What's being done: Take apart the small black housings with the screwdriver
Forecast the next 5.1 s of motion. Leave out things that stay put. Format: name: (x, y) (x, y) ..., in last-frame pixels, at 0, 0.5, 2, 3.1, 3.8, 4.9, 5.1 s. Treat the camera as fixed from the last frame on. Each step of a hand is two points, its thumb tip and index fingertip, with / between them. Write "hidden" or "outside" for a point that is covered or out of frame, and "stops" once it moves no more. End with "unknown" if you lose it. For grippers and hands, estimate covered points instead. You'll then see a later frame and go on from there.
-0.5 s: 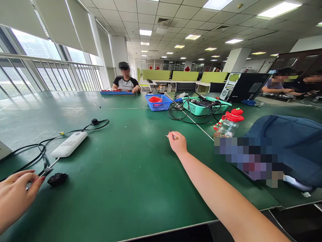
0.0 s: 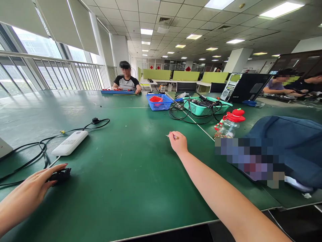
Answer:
screwdriver with lilac handle: (174, 136) (172, 137) (162, 158) (163, 157) (162, 159) stops
small black housing: (66, 177) (72, 176) (150, 148) stops
right hand: (171, 133)/(170, 140) (170, 134)/(168, 140) (154, 160)/(156, 159) (155, 155)/(156, 156) (155, 157)/(159, 159) stops

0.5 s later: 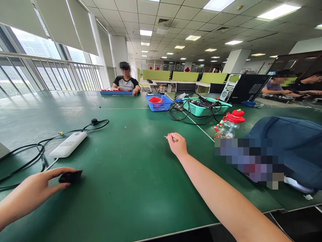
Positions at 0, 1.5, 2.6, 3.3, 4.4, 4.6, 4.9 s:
screwdriver with lilac handle: (173, 138) (162, 160) stops
small black housing: (70, 178) (150, 150) stops
left hand: (79, 177)/(84, 169) (150, 153)/(153, 146) stops
right hand: (170, 135)/(168, 142) (154, 162)/(156, 161) (155, 157)/(156, 158) (155, 159)/(159, 161) stops

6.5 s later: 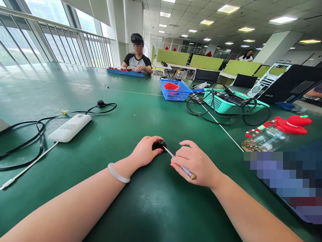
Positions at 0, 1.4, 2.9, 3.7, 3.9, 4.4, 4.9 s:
screwdriver with lilac handle: (182, 167) (184, 152) (186, 141) (191, 149) (187, 151) (180, 155) (191, 146)
right hand: (174, 162)/(175, 167) (177, 153)/(173, 150) (186, 139)/(180, 140) (186, 146)/(182, 152) (179, 149)/(178, 153) (173, 156)/(172, 156) (183, 145)/(181, 148)

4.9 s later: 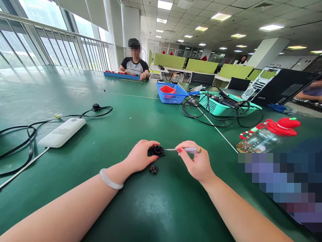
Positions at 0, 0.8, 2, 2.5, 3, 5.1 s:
screwdriver with lilac handle: (185, 150) (180, 162) (179, 152) (185, 142) (184, 144) (182, 145)
small black housing: (157, 151) (157, 151) (157, 149) (155, 149) (161, 159) (29, 183)
left hand: (156, 157)/(160, 145) (158, 158)/(160, 146) (158, 151)/(162, 143) (149, 144)/(151, 144) (165, 161)/(167, 152) unknown
right hand: (177, 149)/(175, 152) (173, 160)/(170, 162) (174, 151)/(170, 151) (181, 142)/(176, 142) (181, 142)/(177, 143) (177, 144)/(174, 145)

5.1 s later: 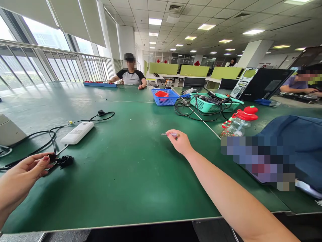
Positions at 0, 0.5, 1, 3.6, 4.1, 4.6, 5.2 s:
screwdriver with lilac handle: (172, 134) (171, 135) (171, 134) (169, 135) (162, 141) (172, 142) (164, 153)
small black housing: (65, 161) (65, 161) (66, 161) hidden (131, 143) (153, 140) (152, 140)
right hand: (168, 134)/(166, 135) (167, 134)/(165, 136) (167, 134)/(165, 136) (166, 135)/(164, 136) (159, 141)/(156, 141) (167, 139)/(167, 143) (159, 150)/(160, 153)

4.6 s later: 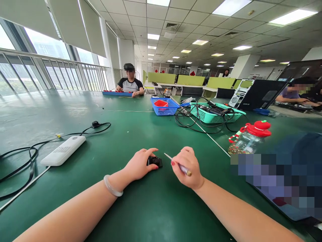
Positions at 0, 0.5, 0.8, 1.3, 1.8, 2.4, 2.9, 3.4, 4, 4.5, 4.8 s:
screwdriver with lilac handle: (180, 166) (170, 181) (168, 183) (169, 182) (171, 176) (177, 154) (179, 161) (174, 169) (177, 159) (178, 165) (172, 172)
right hand: (173, 162)/(173, 167) (163, 177)/(165, 180) (162, 181)/(163, 183) (163, 179)/(164, 182) (165, 173)/(165, 176) (174, 148)/(171, 155) (174, 158)/(172, 165) (169, 167)/(166, 171) (170, 155)/(169, 162) (172, 160)/(171, 169) (165, 171)/(165, 176)

